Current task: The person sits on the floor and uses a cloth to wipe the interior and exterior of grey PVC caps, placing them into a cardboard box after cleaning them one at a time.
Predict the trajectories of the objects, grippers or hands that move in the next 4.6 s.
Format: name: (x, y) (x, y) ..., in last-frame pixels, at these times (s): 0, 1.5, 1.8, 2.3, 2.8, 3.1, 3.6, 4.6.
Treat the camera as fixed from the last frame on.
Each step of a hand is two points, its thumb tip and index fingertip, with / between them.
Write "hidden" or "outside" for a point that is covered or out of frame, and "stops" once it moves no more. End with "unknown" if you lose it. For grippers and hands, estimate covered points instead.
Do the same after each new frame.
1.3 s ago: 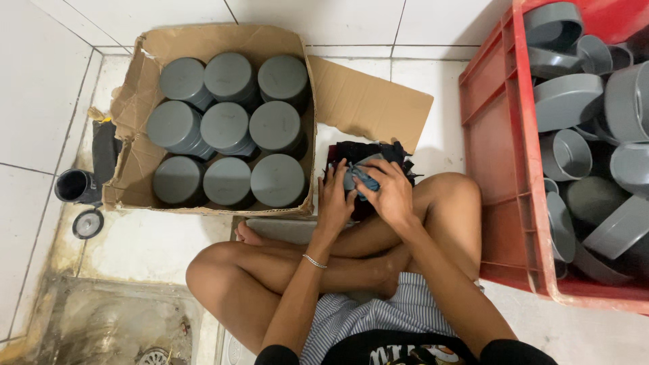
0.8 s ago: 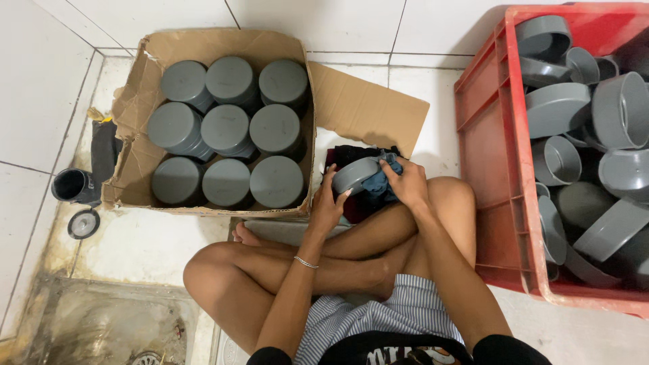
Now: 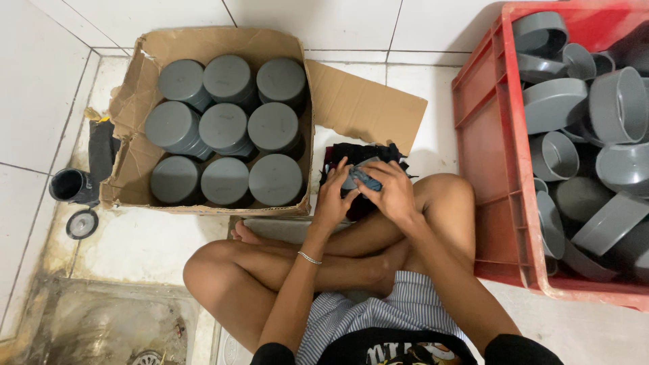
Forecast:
grey PVC cap: (362, 173) (363, 158) (357, 158) (345, 150) (317, 156) (283, 151) (206, 161) (213, 177)
blue cloth: (366, 180) (378, 183) (380, 163) (387, 174) (374, 175) stops
left hand: (359, 190)/(352, 164) (354, 168)/(337, 159) (352, 167)/(334, 160) (337, 161)/(315, 155) (294, 160)/(287, 163) (261, 163)/(251, 161) (204, 174)/(172, 160) (213, 194)/(189, 175)
right hand: (355, 182)/(358, 171) (370, 178)/(375, 168) (369, 155)/(379, 147) (377, 171)/(380, 161) (324, 200)/(343, 124) (289, 186)/(296, 118) (217, 193)/(210, 134) (226, 201)/(209, 162)

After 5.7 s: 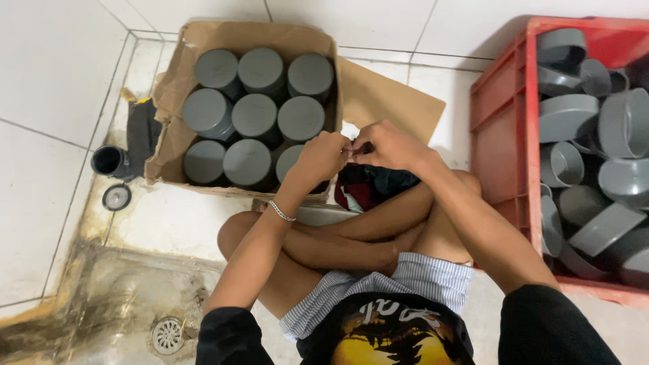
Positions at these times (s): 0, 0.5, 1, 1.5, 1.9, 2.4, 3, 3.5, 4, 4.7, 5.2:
grey PVC cap: (606, 229) (606, 229) (606, 229) (602, 217) (608, 205) (630, 193) (496, 159) (383, 173) (368, 182) (379, 181) (370, 180)
blue cloth: (390, 179) (390, 179) (390, 179) (390, 179) (390, 179) (390, 179) (390, 179) (390, 179) (390, 179) (407, 158) (374, 170)
left hand: (344, 153)/(343, 155) (486, 154)/(484, 158) (574, 197)/(574, 195) (570, 235)/(599, 196) (564, 233)/(616, 176) (592, 228)/(624, 156) (482, 201)/(492, 123) (373, 202)/(377, 149) (361, 209)/(360, 165) (372, 207)/(370, 163) (373, 205)/(353, 167)
right hand: (353, 159)/(353, 153) (497, 166)/(496, 157) (602, 214)/(608, 190) (582, 248)/(626, 194) (585, 221)/(620, 181) (624, 213)/(647, 162) (493, 206)/(503, 128) (383, 208)/(380, 147) (389, 190)/(383, 150) (409, 165)/(411, 138) (373, 183)/(372, 167)

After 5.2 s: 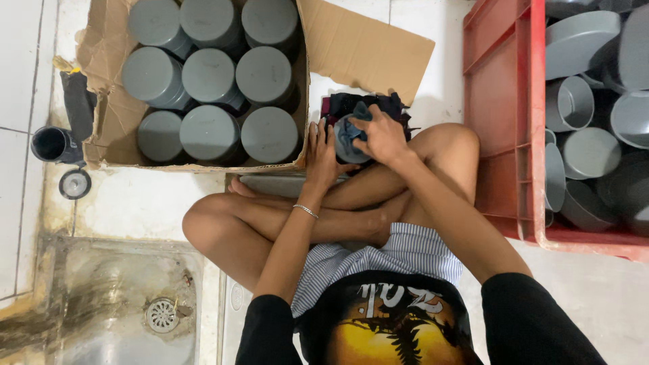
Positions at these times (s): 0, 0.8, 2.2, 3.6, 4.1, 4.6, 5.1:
blue cloth: (354, 128) (363, 145) (367, 140) (344, 135) (352, 136) (363, 130) (369, 127)
right hand: (355, 144)/(352, 125) (345, 166)/(352, 152) (364, 146)/(370, 135) (338, 143)/(343, 134) (350, 144)/(351, 131) (354, 134)/(361, 128) (360, 136)/(367, 128)

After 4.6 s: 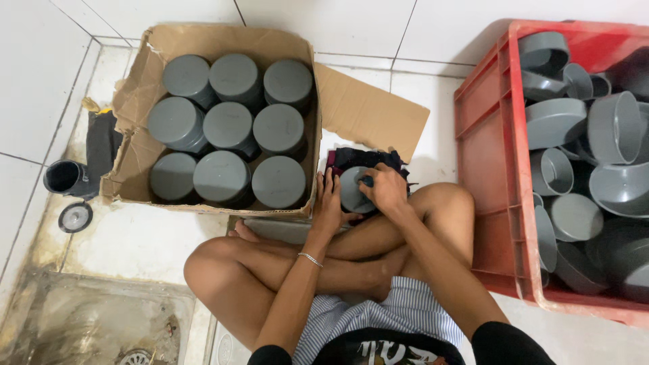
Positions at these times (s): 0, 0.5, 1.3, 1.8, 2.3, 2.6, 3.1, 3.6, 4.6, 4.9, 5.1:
blue cloth: (367, 181) (372, 179) (350, 185) (367, 171) (367, 181) (363, 172) (378, 187) (383, 174) (348, 187) (372, 194) (366, 177)
right hand: (359, 185)/(365, 180) (364, 187)/(370, 180) (343, 194)/(352, 178) (360, 173)/(373, 162) (368, 207)/(371, 190) (348, 197)/(353, 176) (372, 194)/(374, 173) (373, 179)/(385, 154) (344, 188)/(346, 171) (366, 197)/(370, 182) (360, 172)/(366, 157)

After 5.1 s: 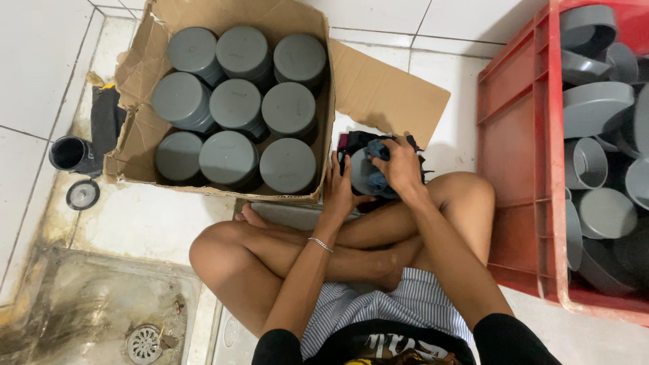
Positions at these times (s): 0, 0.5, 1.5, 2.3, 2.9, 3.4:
blue cloth: (378, 164) (388, 168) (364, 187) (385, 174) (389, 168) (378, 183)
left hand: (373, 201)/(347, 154) (372, 200)/(347, 155) (358, 195)/(345, 156) (375, 199)/(348, 154) stops
right hand: (373, 159)/(379, 143) (382, 172)/(390, 158) (359, 196)/(364, 179) (380, 181)/(388, 164) (383, 175)/(392, 159) (371, 191)/(379, 175)

